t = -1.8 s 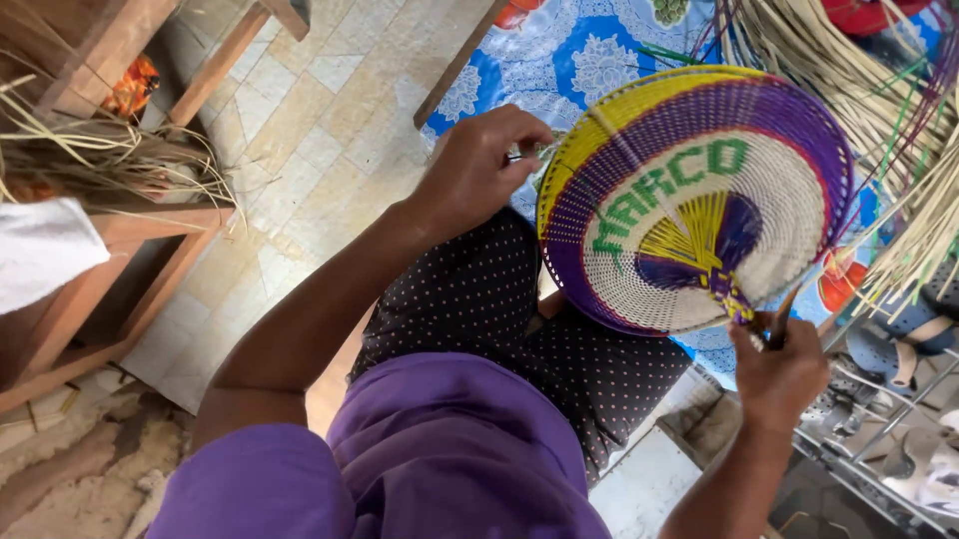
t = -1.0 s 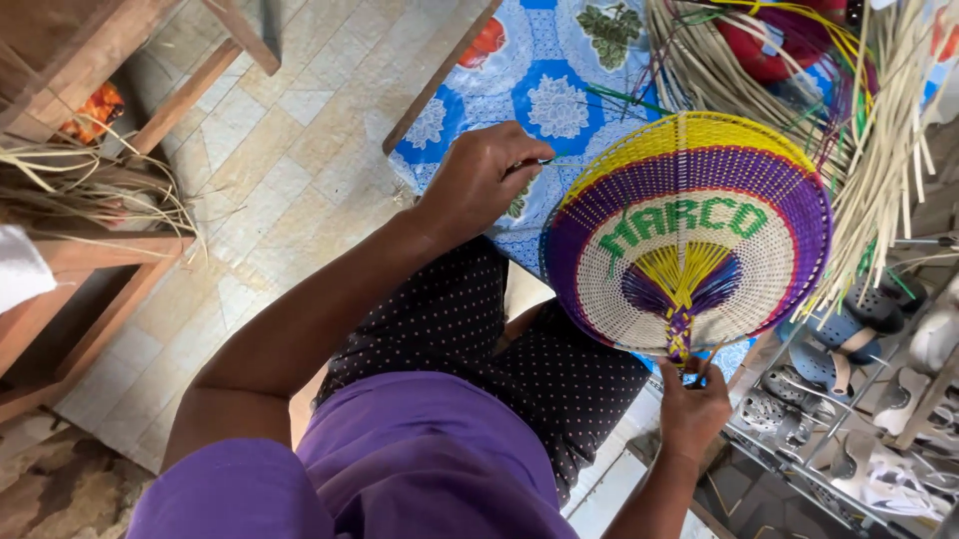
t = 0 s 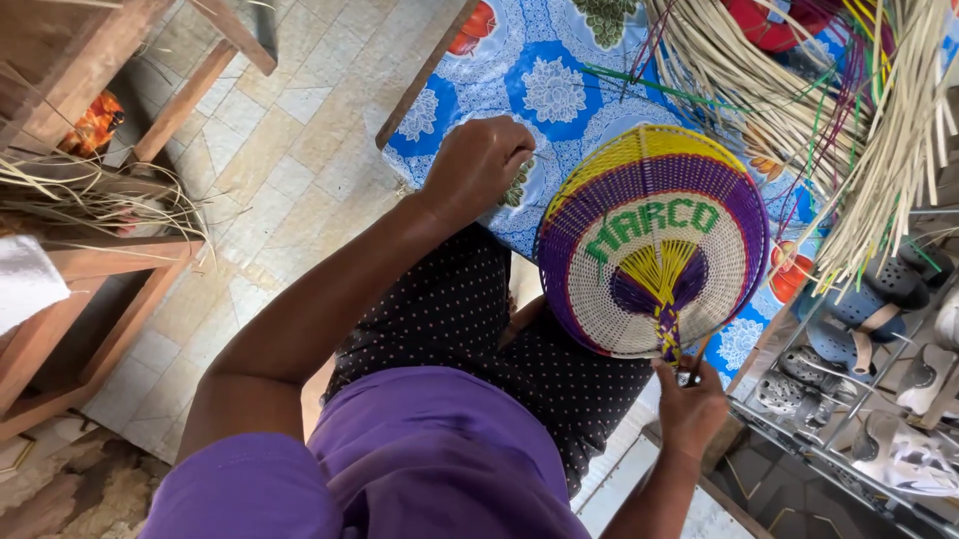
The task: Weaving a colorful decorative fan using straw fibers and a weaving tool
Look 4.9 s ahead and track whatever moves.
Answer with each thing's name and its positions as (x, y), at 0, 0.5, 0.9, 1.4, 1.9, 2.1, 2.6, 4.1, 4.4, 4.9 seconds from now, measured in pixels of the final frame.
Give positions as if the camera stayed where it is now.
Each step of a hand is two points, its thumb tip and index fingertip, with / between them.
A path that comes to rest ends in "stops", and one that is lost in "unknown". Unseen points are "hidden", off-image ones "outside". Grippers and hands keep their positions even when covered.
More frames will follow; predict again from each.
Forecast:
round woven purple, yellow and cream fan: (652, 243) (645, 224) (633, 217) (641, 194) (625, 185) (628, 183) (623, 181) (630, 184) stops
small pointed knife: (695, 364) (748, 290) (746, 239) (766, 142) (682, 258) stops
thin green straw strand: (563, 195) (550, 222) (561, 222) (583, 244) (574, 240) (563, 228) (561, 272) stops
left hand: (530, 146)/(536, 151) (502, 167)/(490, 169) (510, 176)/(499, 180) (534, 238)/(528, 232) (524, 227)/(517, 223) (509, 203)/(503, 203) (508, 290)/(506, 291) (505, 297)/(497, 302) (503, 298)/(494, 302) (496, 301)/(488, 306)
right hand: (658, 362)/(679, 363) (723, 307)/(748, 308) (744, 260)/(753, 247) (779, 172)/(773, 128) (666, 262)/(671, 257) (648, 268)/(666, 264) stops

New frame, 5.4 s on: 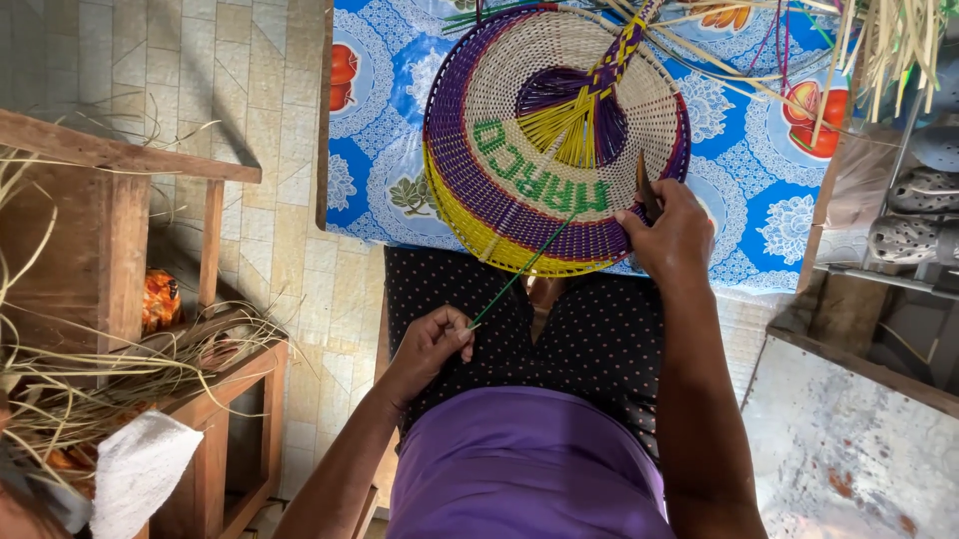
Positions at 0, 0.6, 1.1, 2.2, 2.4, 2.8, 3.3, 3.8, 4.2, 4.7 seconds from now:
round woven purple, yellow and cream fan: (556, 138) (556, 140) (556, 140) (555, 141) (554, 141) (553, 141) (548, 144) (526, 148) stops
small pointed knife: (646, 190) (645, 190) (644, 190) (645, 189) (645, 189) (644, 189) (638, 198) (614, 336) (651, 292) (668, 259)
thin green straw strand: (524, 269) (523, 270) (522, 270) (521, 272) (521, 271) (521, 272) (452, 317) (576, 313) (607, 279) (607, 238)
left hand: (469, 328)/(465, 334) (465, 330)/(462, 338) (464, 330)/(461, 337) (464, 330)/(460, 336) (464, 330)/(460, 337) (464, 330)/(460, 338) (352, 406)/(357, 406) (580, 333)/(571, 335) (562, 250)/(549, 217) (563, 257)/(556, 209)
right hand: (621, 215)/(643, 197) (620, 215)/(642, 197) (617, 215)/(643, 198) (620, 215)/(642, 199) (619, 215)/(641, 199) (619, 216)/(641, 198) (613, 222)/(636, 206) (581, 312)/(578, 307) (625, 289)/(628, 304) (634, 254)/(631, 260)

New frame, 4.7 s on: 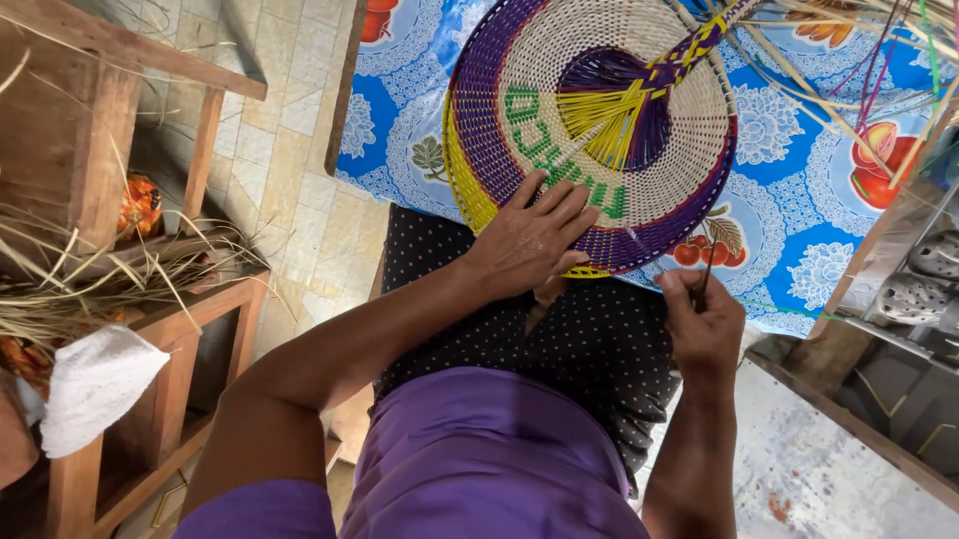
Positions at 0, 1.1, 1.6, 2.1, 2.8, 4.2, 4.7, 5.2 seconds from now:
round woven purple, yellow and cream fan: (590, 129) (574, 148) (574, 148) (565, 169) (577, 164) stops
small pointed knife: (703, 286) (632, 321) (739, 280) (732, 246) (700, 250) (691, 243) stops
thin green straw strand: (643, 249) (600, 310) (660, 268) (655, 252) (653, 224) (642, 220) (655, 233) (650, 226)
left hand: (592, 259)/(596, 206) (600, 309)/(572, 310) (545, 271)/(519, 271) (566, 282)/(541, 289) (587, 247)/(589, 231) (590, 223)/(583, 230) (608, 222)/(600, 236) (599, 222)/(602, 223)
right hand: (669, 273)/(662, 278) (610, 319)/(598, 334) (701, 270)/(688, 288) (692, 243)/(698, 256) (685, 230)/(672, 250) (672, 221)/(664, 234) stops

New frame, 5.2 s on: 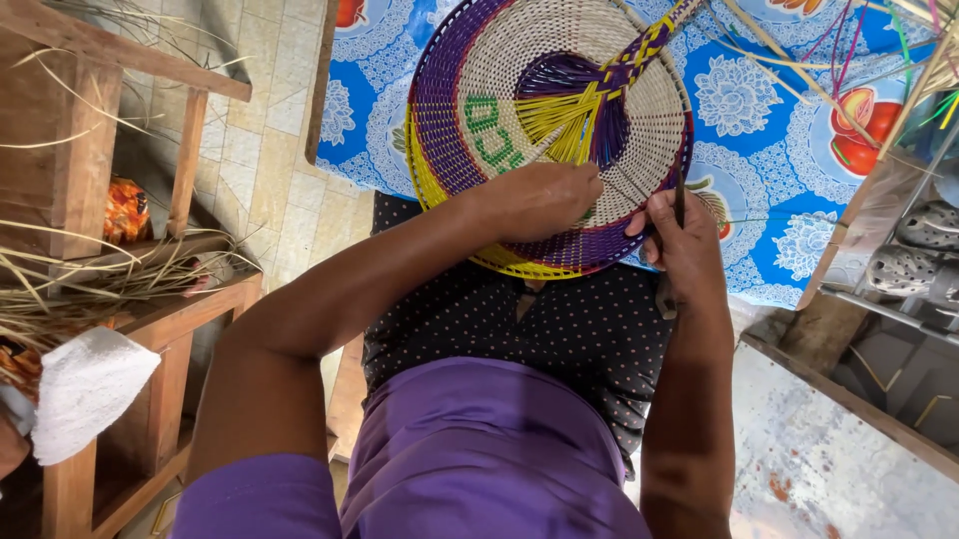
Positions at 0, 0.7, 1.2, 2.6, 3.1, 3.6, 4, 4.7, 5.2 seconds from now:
left hand: (581, 196)/(584, 198) (516, 142)/(512, 146) (566, 201)/(561, 212) (586, 202)/(578, 219) (590, 204)/(576, 214) (571, 208)/(570, 210) (594, 211)/(583, 223) outside (576, 262)/(578, 185)

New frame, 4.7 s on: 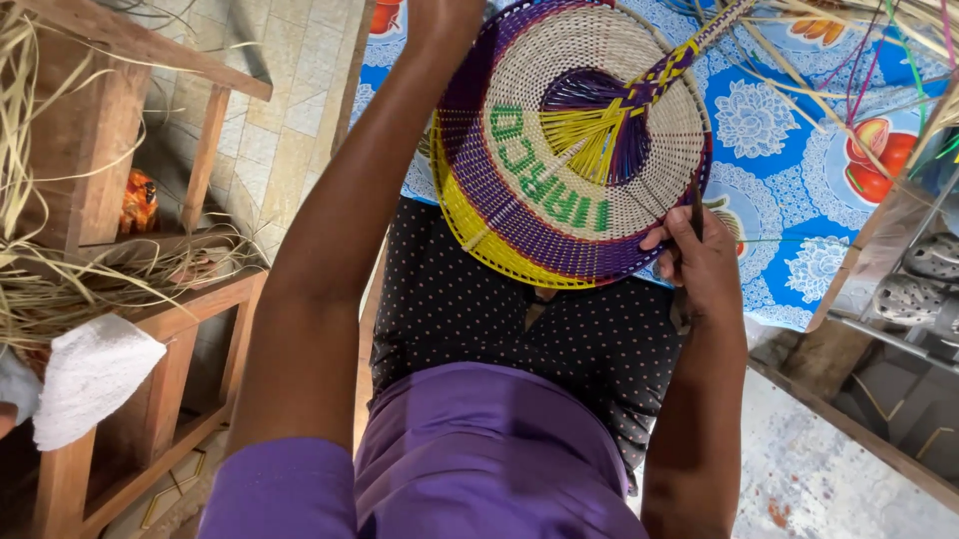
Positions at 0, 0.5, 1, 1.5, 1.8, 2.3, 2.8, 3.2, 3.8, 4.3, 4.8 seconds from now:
small pointed knife: (697, 214) (698, 212) (698, 213) (742, 190) (726, 185) (724, 186) (723, 192) (729, 212) (708, 214) (720, 199) (723, 201)
thin green straw strand: (644, 202) (646, 199) (644, 206) (658, 203) (646, 196) (647, 198) (643, 199) (650, 221) (643, 231) (648, 225) (651, 225)
left hand: outside/(509, 6) (594, 271)/(599, 195) (591, 235)/(586, 229) (574, 197)/(572, 190) (575, 210)/(573, 186) (572, 190)/(564, 204) (586, 186)/(588, 197) (575, 214)/(568, 226) (578, 237)/(599, 229) (575, 218)/(581, 233) (596, 219)/(599, 230)
right hand: (679, 207)/(672, 219) (682, 205)/(674, 219) (674, 208)/(672, 220) (686, 193)/(723, 214) (679, 187)/(709, 214) (677, 188)/(707, 217) (677, 189)/(702, 221) (685, 216)/(705, 241) (675, 218)/(706, 250) (676, 213)/(696, 226) (678, 215)/(699, 228)

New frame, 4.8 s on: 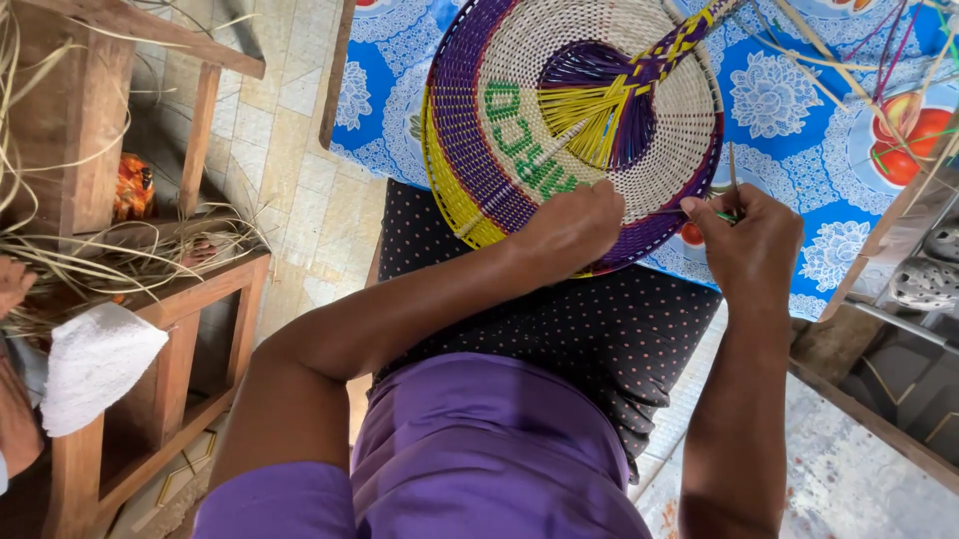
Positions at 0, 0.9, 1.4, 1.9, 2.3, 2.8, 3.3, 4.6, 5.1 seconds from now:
small pointed knife: (734, 187) (729, 188) (728, 188) (731, 187) (721, 187) (711, 186) (720, 193) (660, 193) (665, 195)
thin green straw strand: (656, 213) (653, 212) (651, 212) (649, 217) (643, 216) (637, 217) (639, 218) (588, 218) (531, 202)
left hand: (598, 206)/(601, 217) (593, 201)/(596, 209) (584, 170)/(588, 182) (583, 221)/(593, 222) (584, 223)/(597, 222) (583, 219)/(582, 222) (594, 220)/(581, 216) (532, 227)/(526, 228) (420, 192)/(414, 185)
right hand: (686, 202)/(708, 216) (681, 203)/(708, 217) (682, 203)/(706, 213) (683, 205)/(705, 221) (671, 204)/(699, 223) (667, 208)/(699, 225) (679, 216)/(707, 223) (649, 211)/(654, 211) (654, 202)/(660, 211)

